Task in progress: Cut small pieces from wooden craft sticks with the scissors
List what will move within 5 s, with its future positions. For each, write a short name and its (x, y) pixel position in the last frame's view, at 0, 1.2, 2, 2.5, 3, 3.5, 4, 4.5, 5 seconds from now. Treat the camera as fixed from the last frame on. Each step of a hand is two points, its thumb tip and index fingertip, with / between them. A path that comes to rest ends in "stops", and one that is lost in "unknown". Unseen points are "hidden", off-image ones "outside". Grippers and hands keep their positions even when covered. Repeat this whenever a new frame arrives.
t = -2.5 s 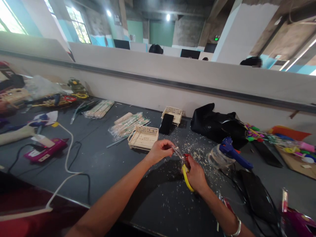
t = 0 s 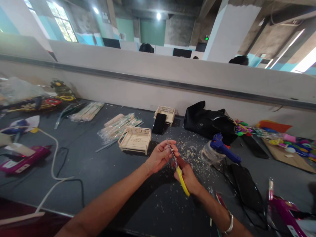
scissors with red and yellow handles: (177, 166) (178, 166) (177, 165) (175, 166) (172, 167) (180, 164) (182, 161) stops
small wooden stick piece: (171, 148) (172, 151) (172, 150) (169, 149) (166, 150) (164, 147) (168, 145) stops
left hand: (171, 151)/(174, 144) (171, 152)/(173, 156) (171, 150)/(171, 155) (169, 149)/(167, 157) (166, 151)/(167, 157) (166, 145)/(165, 151) (169, 145)/(168, 146) (167, 145)/(164, 144) (169, 143)/(169, 141)
right hand: (176, 175)/(173, 167) (175, 173)/(171, 164) (175, 172)/(171, 160) unknown

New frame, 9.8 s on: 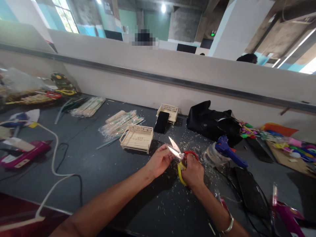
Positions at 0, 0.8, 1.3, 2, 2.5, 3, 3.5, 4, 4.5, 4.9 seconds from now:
small wooden stick piece: (169, 150) (169, 149) (169, 148) (170, 148) (171, 146) (172, 145) (170, 147) (169, 147) (171, 143) (169, 147)
right hand: (184, 162)/(183, 160) (182, 163)/(182, 161) (184, 163)/(182, 161) (182, 166)/(181, 164) (182, 162)/(181, 160) (181, 164)/(180, 160) (181, 167)/(180, 163) (181, 169)/(180, 164) (183, 165)/(182, 161) (182, 166)/(181, 162)

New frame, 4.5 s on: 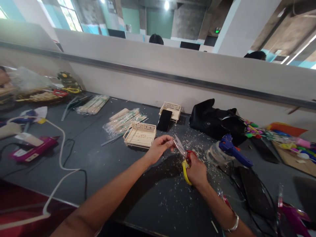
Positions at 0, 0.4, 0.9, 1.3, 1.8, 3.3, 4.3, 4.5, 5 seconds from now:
small wooden stick piece: (174, 141) (172, 144) (171, 146) (169, 146) (172, 143) (173, 144) (169, 145) (170, 144) (171, 142)
left hand: (176, 142)/(174, 143) (178, 146)/(174, 148) (176, 148)/(172, 150) (174, 147)/(170, 150) (173, 143)/(172, 144) stops

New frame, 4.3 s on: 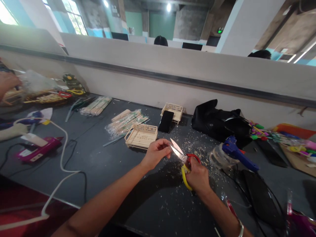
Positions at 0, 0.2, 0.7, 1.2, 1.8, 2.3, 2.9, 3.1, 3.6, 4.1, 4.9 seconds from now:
scissors with red and yellow handles: (186, 162) (186, 161) (190, 157) (194, 156) (197, 153) (196, 154) (197, 153) (196, 153) (194, 155) (187, 159) (185, 162)
small wooden stick piece: (171, 147) (171, 146) (172, 143) (148, 133) hidden hidden hidden hidden hidden hidden hidden
small wooden stick piece: hidden hidden hidden hidden hidden hidden hidden (182, 133) (182, 139) (174, 148) (173, 149)
left hand: (174, 149)/(171, 147) (174, 147)/(171, 147) (173, 146)/(171, 146) (147, 134)/(149, 136) (177, 129)/(180, 130) unknown
right hand: (186, 165)/(186, 164) (186, 165)/(185, 164) (190, 163)/(187, 156) (190, 155)/(190, 159) (191, 155)/(190, 157) (191, 155)/(191, 158) (191, 154)/(191, 158) (191, 154)/(191, 159) (190, 156)/(188, 155) (188, 163)/(188, 161) (186, 167)/(185, 164)

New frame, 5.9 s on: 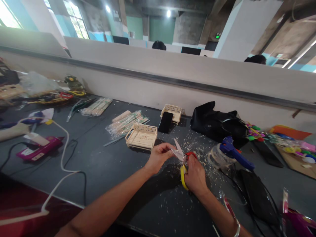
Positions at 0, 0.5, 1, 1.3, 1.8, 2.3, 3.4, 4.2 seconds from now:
left hand: (178, 152)/(175, 150) (178, 152)/(175, 151) (178, 150)/(176, 154) (178, 151)/(176, 157) (178, 151)/(177, 158) (178, 150)/(177, 157) (179, 153)/(180, 160) (177, 148)/(176, 154)

